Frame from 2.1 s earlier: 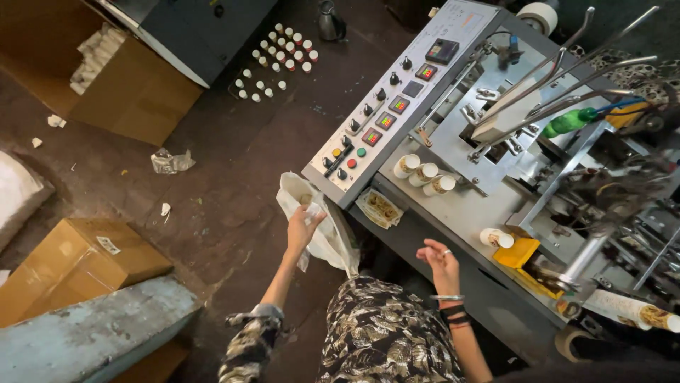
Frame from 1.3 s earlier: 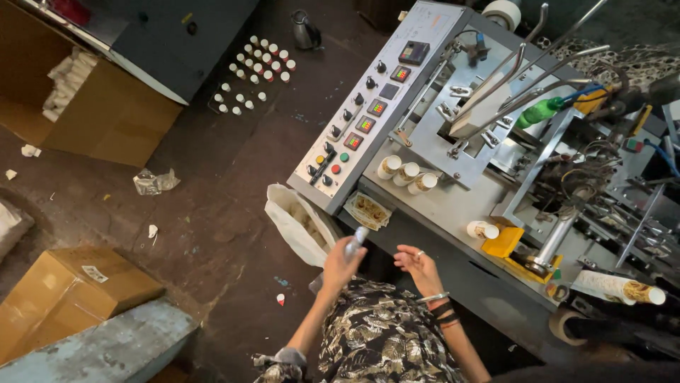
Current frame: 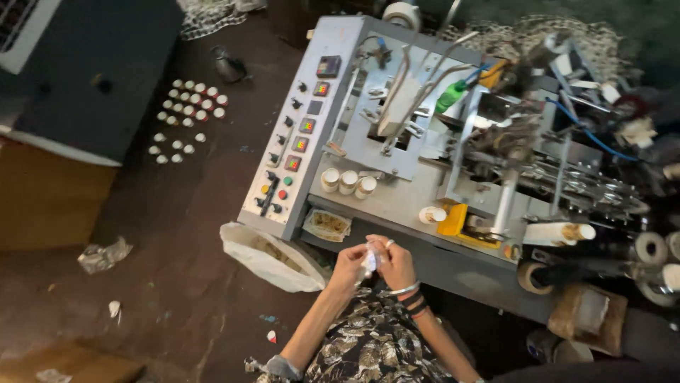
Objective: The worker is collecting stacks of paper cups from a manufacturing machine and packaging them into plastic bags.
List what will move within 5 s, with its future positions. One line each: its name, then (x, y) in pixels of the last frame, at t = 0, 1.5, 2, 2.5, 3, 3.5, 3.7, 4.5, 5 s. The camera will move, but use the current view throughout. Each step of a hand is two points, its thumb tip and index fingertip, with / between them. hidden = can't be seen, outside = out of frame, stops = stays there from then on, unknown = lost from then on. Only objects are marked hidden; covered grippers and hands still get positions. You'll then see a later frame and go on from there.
clear plastic bag: (370, 260) (368, 236) (350, 273) (323, 278) hidden hidden hidden hidden hidden
stack of paper cups: (365, 187) (367, 240) (345, 278) (321, 285) hidden hidden hidden hidden hidden
left hand: (372, 252)/(378, 250) (364, 228)/(369, 226) (361, 254)/(363, 256) (338, 261)/(330, 255) (287, 263)/(278, 254) (328, 295)/(316, 276) (319, 283)/(319, 279) unknown
right hand: (378, 242)/(371, 240) (373, 211)/(375, 211) (374, 245)/(369, 251) (349, 257)/(348, 246) (387, 267)/(385, 264) (435, 310)/(434, 311) (453, 328)/(448, 324) (655, 264)/outside (507, 154)/(503, 129)

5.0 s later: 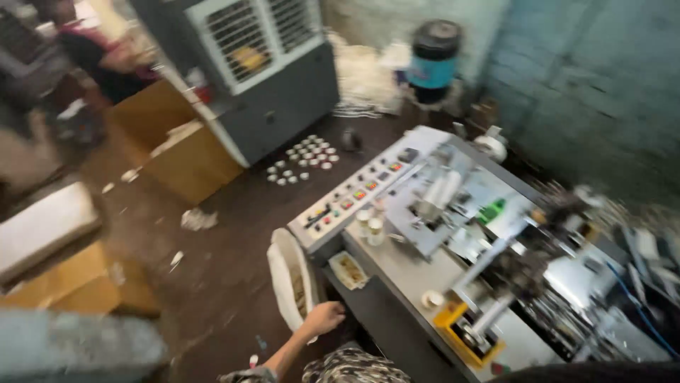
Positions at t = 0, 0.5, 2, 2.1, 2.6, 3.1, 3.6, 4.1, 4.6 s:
short stack of paper cups: (432, 300) (432, 300) (432, 300) (432, 300) (432, 300) (432, 300) (432, 300) (432, 300) (398, 297)
stack of paper cups: hidden hidden (384, 246) (385, 247) (371, 232) (369, 243) (380, 243) stops
stack of paper cups: hidden hidden (313, 277) (315, 277) (337, 283) (319, 276) (332, 285) (394, 294) (416, 295)
left hand: (343, 318)/(342, 312) (403, 287)/(420, 261) (313, 282)/(317, 273) (315, 282)/(318, 273) (333, 285)/(339, 273) (314, 277)/(323, 269) (322, 270)/(337, 282) (346, 282)/(360, 293) (349, 285)/(360, 291)

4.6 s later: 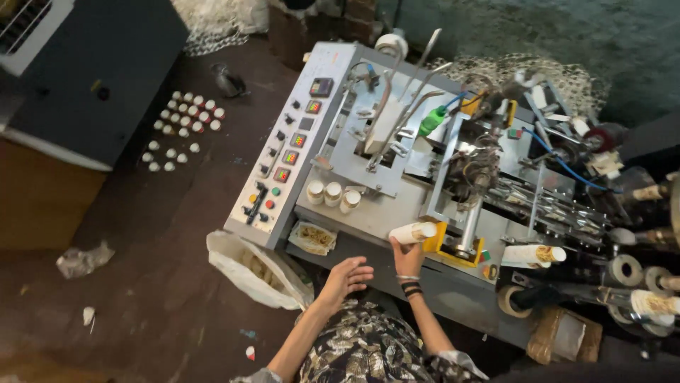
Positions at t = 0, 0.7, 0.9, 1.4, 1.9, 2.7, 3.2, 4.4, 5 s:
short stack of paper cups: (394, 245) (356, 264) (341, 262) (337, 265) (403, 274) (551, 255) (509, 283) hidden hidden
stack of paper cups: (412, 233) (387, 237) (391, 218) (373, 208) (372, 201) stops
stack of paper cups: hidden hidden hidden hidden hidden hidden hidden (387, 304) (381, 288)
short stack of paper cups: hidden hidden hidden hidden hidden hidden hidden (381, 337) (369, 320)
left hand: (353, 262)/(363, 260) (344, 255)/(353, 259) (330, 256)/(340, 258) (328, 257)/(335, 255) (380, 271)/(382, 266) (396, 277)/(394, 272) (396, 274)/(396, 271) (403, 273)/(390, 237) (391, 289)/(387, 259)
right hand: (393, 239)/(406, 234) (374, 251)/(380, 239) (376, 227)/(389, 221) (363, 216)/(382, 204) (401, 280)/(408, 266) (546, 249)/(559, 250) (501, 280)/(515, 281) (426, 247)/(405, 238) (405, 254)/(399, 251)

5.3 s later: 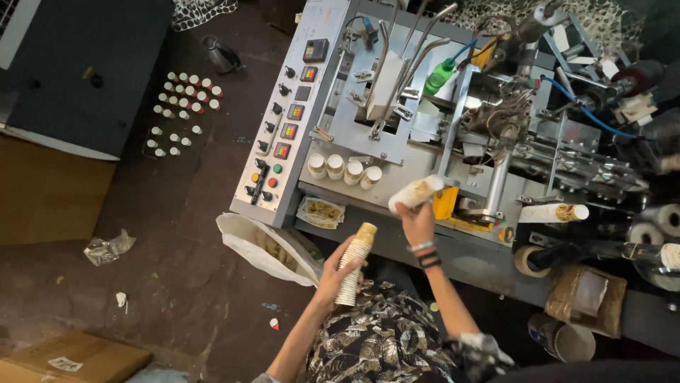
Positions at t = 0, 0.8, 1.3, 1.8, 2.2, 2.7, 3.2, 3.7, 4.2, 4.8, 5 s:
stack of paper cups: (415, 194) (392, 180) (382, 178) stops
stack of paper cups: (355, 255) (350, 253) (375, 246) (399, 223) (404, 193) (408, 188) (394, 185) stops
short stack of paper cups: (346, 294) (343, 287) (355, 283) (366, 253) (359, 249) (363, 244) (393, 237) (561, 243) hidden hidden hidden
left hand: (360, 261)/(355, 237) (353, 249)/(350, 233) (365, 241)/(376, 232) (361, 237)/(370, 241) (351, 241)/(359, 241) (355, 239)/(362, 236) (380, 225)/(398, 227) (432, 258)/(433, 251) (436, 257)/(432, 247) (476, 269)/(464, 268) (474, 269)/(453, 274)
right hand: (397, 204)/(408, 194) (389, 183)/(402, 166) (387, 231)/(392, 209) (386, 235)/(390, 222) (394, 195)/(411, 188) (408, 190)/(424, 174) (394, 242)/(404, 218) (541, 242)/(556, 233) (550, 212)/(583, 210) (578, 256)/(588, 262) (566, 254)/(592, 260)

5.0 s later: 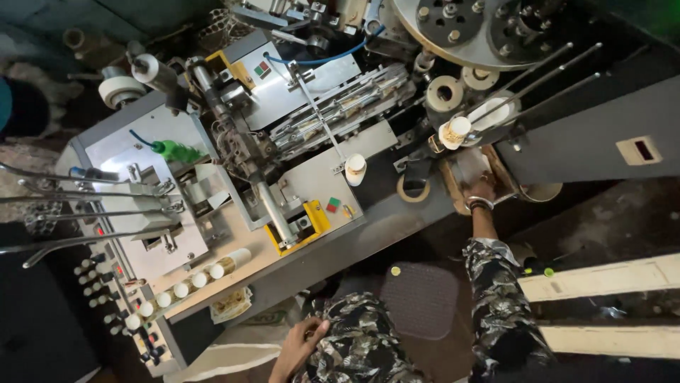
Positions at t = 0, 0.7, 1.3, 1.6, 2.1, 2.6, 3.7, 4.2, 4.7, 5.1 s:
bundle of clear plastic bags: (471, 170) (472, 172) (362, 273) (321, 316) (283, 348) (205, 365) (200, 372) (215, 366) (255, 376) (219, 329)
clear plastic bag: hidden hidden hidden hidden hidden hidden outside outside outside (239, 315)
left hand: (326, 323)/(322, 332) (328, 311)/(325, 304) (343, 315)/(327, 283) (310, 332)/(313, 321) (254, 374)/(257, 365) (198, 353)/(207, 341) (215, 375)/(230, 366) (231, 371)/(242, 371) outside (218, 310)/(227, 300)
right hand: (462, 182)/(487, 169) (490, 185)/(496, 179) (379, 273)/(371, 275) (340, 290)/(342, 283) (326, 316)/(317, 314) outside/(269, 376) (222, 366)/(227, 355) (237, 358)/(244, 367) outside (224, 283)/(217, 279)

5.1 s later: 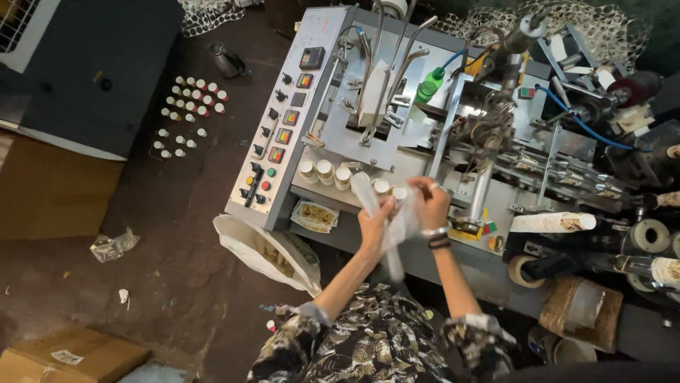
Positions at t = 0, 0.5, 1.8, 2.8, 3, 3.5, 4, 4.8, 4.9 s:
stack of paper cups: (399, 196) (375, 251) (337, 267) hidden hidden hidden hidden hidden hidden
bundle of clear plastic bags: (375, 218) (364, 249) (310, 267) (360, 254) (384, 256) (374, 245) (366, 238) (359, 222) (359, 205)
clear plastic bag: (402, 221) (377, 248) (333, 264) hidden hidden hidden hidden hidden hidden
clear plastic bag: hidden hidden hidden hidden hidden (401, 259) (389, 257) (379, 260) (385, 241)
left hand: (393, 204)/(395, 202) (378, 238)/(381, 236) (330, 250)/(328, 249) (368, 264)/(362, 244) (386, 271)/(383, 238) (386, 251)/(385, 258) (385, 252)/(391, 251) (378, 233)/(382, 236) (381, 212)/(384, 211)
right hand: (413, 189)/(412, 181) (394, 229)/(387, 231) (375, 237)/(370, 232) (403, 247)/(394, 258) (394, 255)/(392, 260) (414, 256)/(411, 265) (406, 244)/(400, 244) (405, 229)/(402, 227) (409, 196)/(409, 192)

